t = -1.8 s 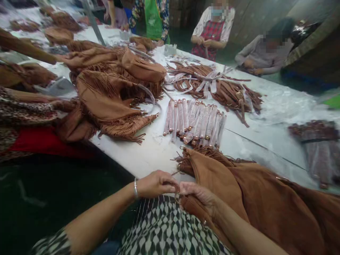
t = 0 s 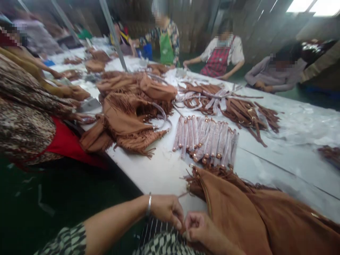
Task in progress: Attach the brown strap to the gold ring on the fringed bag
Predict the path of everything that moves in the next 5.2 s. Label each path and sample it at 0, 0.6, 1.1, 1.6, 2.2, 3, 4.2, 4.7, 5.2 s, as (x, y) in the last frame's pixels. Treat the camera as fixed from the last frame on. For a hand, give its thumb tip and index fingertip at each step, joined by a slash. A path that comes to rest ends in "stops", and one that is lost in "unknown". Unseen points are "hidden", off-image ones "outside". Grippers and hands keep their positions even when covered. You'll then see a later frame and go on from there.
brown fringed bag with gold rings: (231, 212) (234, 215) (236, 218) (244, 226) (244, 223) (241, 226) hidden hidden (262, 243)
brown strap in plastic wrap: (181, 231) hidden hidden (158, 216) (197, 211) (164, 201) hidden hidden (200, 192)

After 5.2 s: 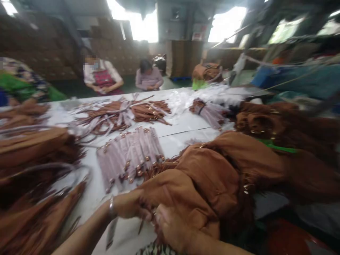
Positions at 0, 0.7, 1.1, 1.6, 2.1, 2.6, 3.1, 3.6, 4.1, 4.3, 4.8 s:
brown fringed bag with gold rings: (178, 202) (173, 210) (167, 207) (165, 200) (151, 204) (163, 200) (162, 198) (157, 213) (147, 222) (150, 225) (163, 204)
brown strap in plastic wrap: (112, 230) outside outside outside outside outside outside outside outside outside outside
left hand: (156, 214)/(151, 215) (149, 233)/(146, 242) (140, 236)/(138, 241) (132, 241)/(128, 222) outside (98, 223)/(101, 228) (108, 197)/(110, 204) (107, 180)/(108, 189) (101, 197)/(103, 205) (103, 202)/(104, 209) (119, 203)/(123, 213)
right hand: (153, 213)/(152, 224) (153, 217)/(155, 228) (147, 232)/(143, 228) (148, 233)/(141, 226) outside (131, 193)/(131, 188) (137, 187)/(132, 186) (129, 186)/(126, 178) (113, 207)/(108, 200) (118, 209)/(118, 202) (127, 213)/(128, 209)

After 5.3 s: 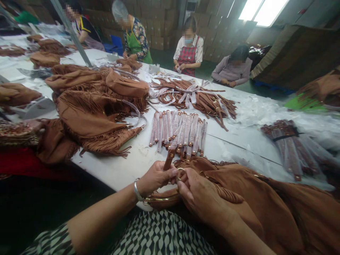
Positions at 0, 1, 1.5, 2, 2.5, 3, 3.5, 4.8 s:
brown fringed bag with gold rings: (226, 205) (233, 211) (225, 215) (221, 214) (221, 212) (218, 212) (218, 211) (212, 207)
brown strap in plastic wrap: (151, 190) (148, 204) (135, 200) (133, 198) (136, 198) (139, 197) (138, 196) (145, 202)
left hand: (179, 172)/(176, 179) (179, 177)/(174, 170) (174, 177)/(164, 182) (169, 174)/(162, 181) (170, 177)/(162, 183) (170, 181)/(161, 189) (174, 181)/(169, 189) (168, 179)/(159, 187)
right hand: (183, 181)/(183, 181) (196, 190)/(196, 190) (185, 197)/(189, 197) (182, 202)/(183, 200) (182, 204)/(182, 202) (179, 205)/(181, 204) (178, 207)/(180, 207) (174, 203)/(175, 202)

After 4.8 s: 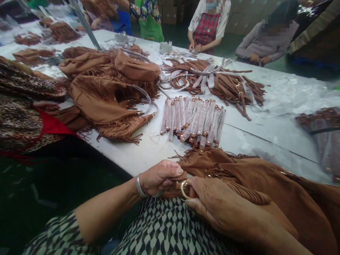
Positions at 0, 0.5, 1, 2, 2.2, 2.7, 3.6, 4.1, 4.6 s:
brown fringed bag with gold rings: (236, 209) (233, 207) (230, 207) (235, 212) (235, 214) (235, 216) (241, 212) (236, 211) (232, 218)
brown strap in plastic wrap: (157, 193) (156, 192) (173, 185) (174, 190) (174, 192) (173, 193) (176, 182) (179, 184) (177, 192)
left hand: (183, 172)/(172, 179) (180, 173)/(171, 181) (178, 181)/(169, 186) (179, 187)/(172, 195) (179, 188)/(173, 195) (180, 191)/(169, 199) (188, 199)/(179, 182) (188, 201)/(175, 183) (185, 206)/(175, 193)
right hand: (189, 199)/(190, 196) (187, 199)/(187, 199) (185, 206)/(187, 207) (186, 204)/(187, 204) (182, 206)/(185, 205) (178, 205)/(183, 205) (187, 182)/(187, 196) (185, 180)/(188, 196) (185, 187)/(186, 201)

